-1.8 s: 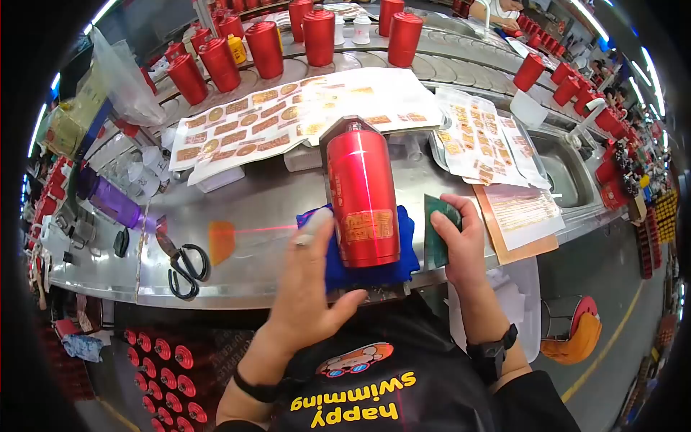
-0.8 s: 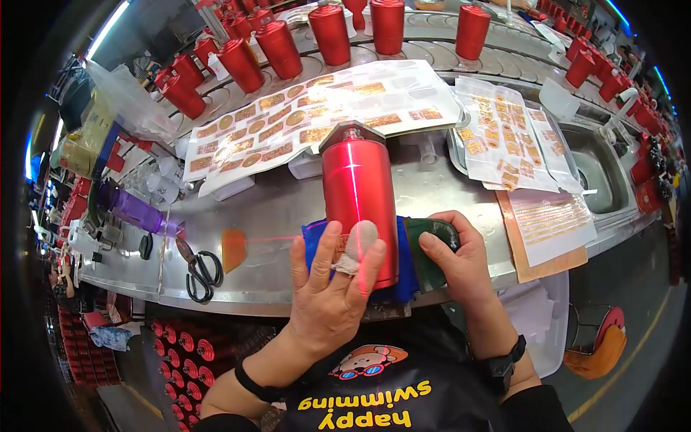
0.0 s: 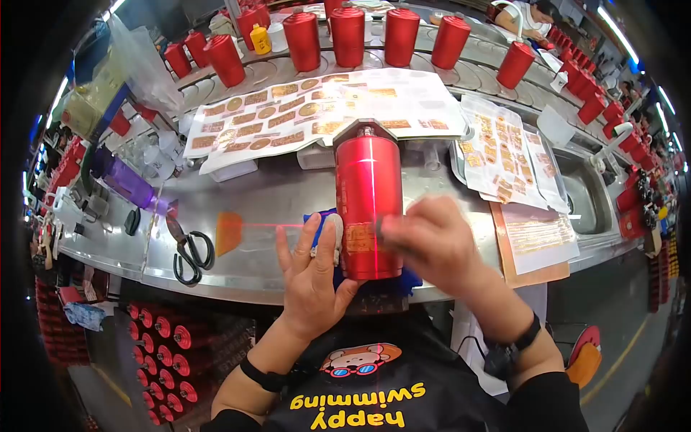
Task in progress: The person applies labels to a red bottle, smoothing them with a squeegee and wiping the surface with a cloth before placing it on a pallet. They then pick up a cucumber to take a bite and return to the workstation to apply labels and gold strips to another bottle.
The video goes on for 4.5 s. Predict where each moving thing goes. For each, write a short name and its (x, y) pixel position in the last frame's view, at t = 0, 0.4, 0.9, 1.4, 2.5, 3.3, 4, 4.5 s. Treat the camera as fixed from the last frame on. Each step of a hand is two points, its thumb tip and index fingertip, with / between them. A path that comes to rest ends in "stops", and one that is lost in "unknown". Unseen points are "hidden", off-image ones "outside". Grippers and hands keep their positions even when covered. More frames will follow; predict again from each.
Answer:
green squeegee: (383, 231) (412, 288) (373, 247) (398, 245) (417, 248) (415, 248) (423, 238) (394, 285)
left hand: (363, 278)/(327, 224) (364, 275)/(320, 218) (366, 275)/(321, 216) (377, 274)/(342, 215) (368, 280)/(396, 261) (390, 277)/(404, 250) (359, 278)/(358, 238) (355, 276)/(327, 224)
right hand: (393, 240)/(393, 226) (400, 280)/(392, 258) (397, 260)/(384, 244) (396, 226)/(406, 228) (420, 228)/(418, 237) (416, 229)/(412, 235) (418, 229)/(425, 223) (384, 279)/(382, 262)

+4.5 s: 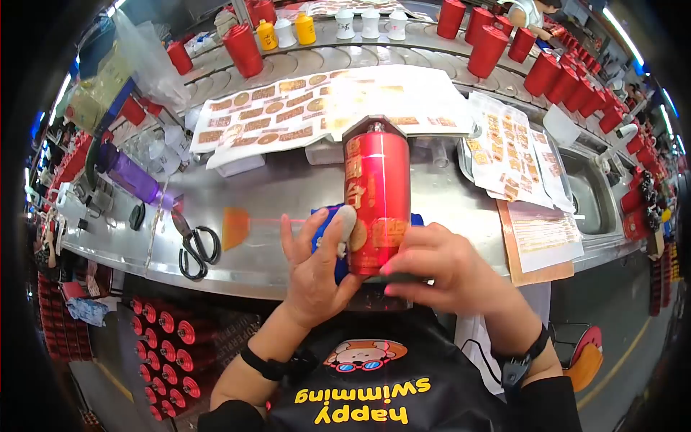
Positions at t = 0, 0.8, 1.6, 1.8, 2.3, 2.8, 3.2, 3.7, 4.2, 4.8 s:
green squeegee: (405, 280) (384, 262) (386, 294) (375, 296) (398, 260) (390, 188) (440, 247) (432, 252) (406, 251) (450, 245)
left hand: (364, 271)/(337, 219) (373, 273)/(321, 205) (380, 269)/(335, 209) (380, 270)/(336, 210) (385, 271)/(337, 207) (384, 270)/(337, 211) (387, 270)/(382, 224) (379, 277)/(338, 220) (380, 297)/(373, 246) (387, 267)/(402, 223)
right hand: (394, 275)/(393, 257) (382, 266)/(380, 248) (390, 305)/(376, 285) (381, 304)/(366, 287) (390, 266)/(389, 244) (385, 195)/(399, 183) (441, 225)/(441, 225) (431, 234)/(431, 232) (401, 247)/(407, 239) (453, 228)/(449, 227)

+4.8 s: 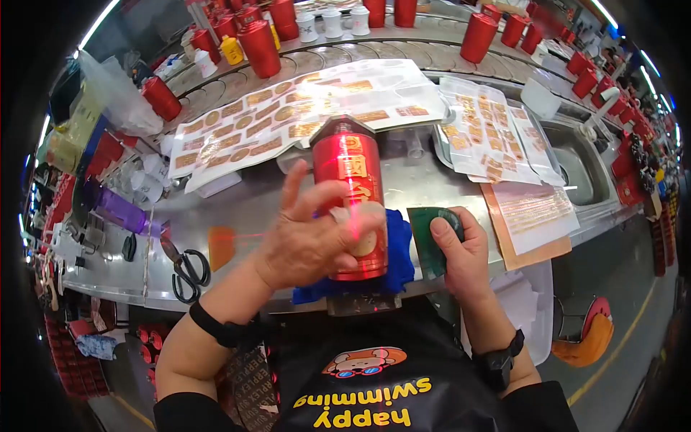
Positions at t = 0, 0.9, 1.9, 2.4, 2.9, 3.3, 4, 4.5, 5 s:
red bottle with gold labels: (351, 200) (359, 206) (350, 207) (340, 213) stops
green squeegee: (430, 240) hidden (523, 228) (400, 251) (411, 254) (421, 256) (430, 260) stops
thin gold strip: hidden hidden (479, 225) (357, 288) (355, 276) (361, 273) (365, 273) stops
left hand: (363, 272)/(374, 224) (329, 303)/(316, 254) (344, 280)/(319, 240) (336, 290)/(333, 284) (324, 277)/(320, 272) (328, 273)/(317, 263) (331, 274)/(317, 261) (328, 271)/(314, 258) (333, 271)/(313, 255)
right hand: (431, 221)/(427, 221) (545, 236)/(541, 224) (503, 253)/(505, 250) (380, 297)/(384, 287) (388, 276)/(394, 274) (398, 271)/(405, 269) (406, 270)/(413, 268) stops

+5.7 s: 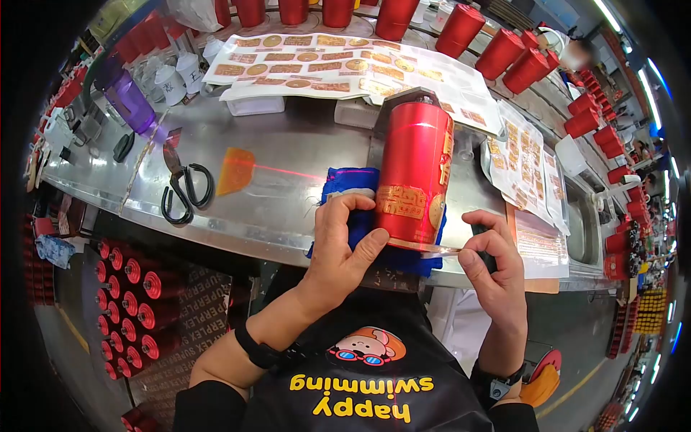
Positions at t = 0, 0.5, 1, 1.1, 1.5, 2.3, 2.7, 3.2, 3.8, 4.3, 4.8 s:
red bottle with gold labels: (416, 175) (416, 174) (415, 174) (416, 174) (415, 175) (418, 172) (421, 172) (429, 173) stops
thin gold strip: (420, 246) (420, 246) (422, 247) (422, 247) (420, 247) (424, 248) (422, 248) (438, 251) stops
left hand: (387, 234)/(367, 206) (382, 231)/(367, 205) (392, 233)/(369, 202) (390, 235)/(368, 203) (388, 233)/(369, 203) (381, 261)/(389, 256) (369, 254)/(374, 249) (397, 275)/(415, 273) (400, 269)/(417, 265) (398, 270)/(421, 269) (399, 268)/(415, 267)

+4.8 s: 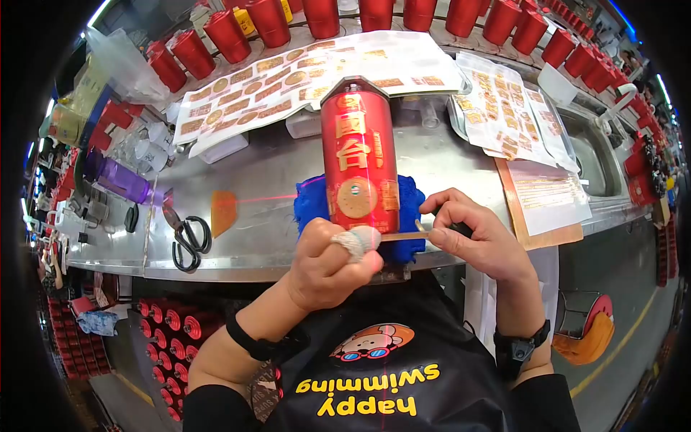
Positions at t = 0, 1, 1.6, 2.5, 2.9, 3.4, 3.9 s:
green squeegee: (460, 229) (456, 227) (452, 226) (442, 229) stops
left hand: (368, 263)/(377, 260) (369, 268)/(383, 261) (375, 266)/(390, 264) (367, 266)/(383, 265) stops
right hand: (430, 238)/(441, 240) (427, 236)/(438, 239) (424, 235)/(433, 237) (413, 237)/(421, 238) (410, 237)/(418, 238) (406, 240)/(414, 238) (403, 241)/(412, 237)

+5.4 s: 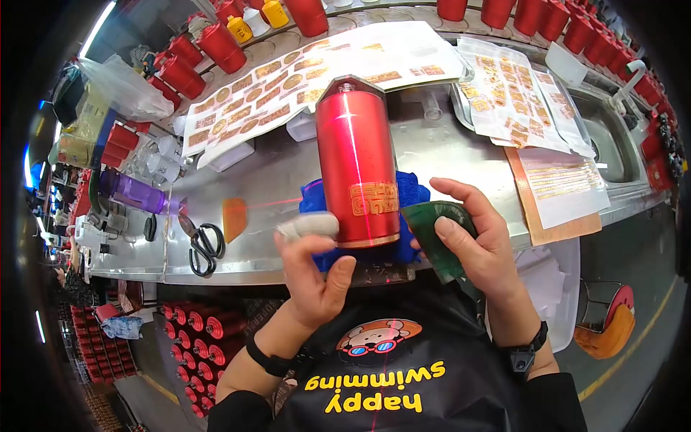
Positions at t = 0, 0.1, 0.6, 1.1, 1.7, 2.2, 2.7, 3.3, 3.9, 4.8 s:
green squeegee: (435, 235) (434, 238) (417, 249) (426, 245) (367, 261) (362, 265) (376, 263) (376, 263) (386, 264) (386, 167)
left hand: (356, 266)/(326, 233) (352, 255)/(323, 228) (361, 236)/(329, 202) (354, 263)/(346, 251) (346, 257)/(336, 227) (356, 243)/(328, 195) (374, 237)/(339, 178) (372, 242)/(327, 182) (371, 241)/(320, 175) (373, 243)/(320, 173)
right hand: (440, 222)/(428, 193) (436, 225)/(428, 198) (418, 241)/(410, 222) (428, 235)/(421, 219) (390, 273)/(378, 261) (389, 274)/(379, 269) (398, 271)/(381, 266) (397, 269)/(386, 267) (404, 269)/(389, 264) (380, 174)/(385, 158)

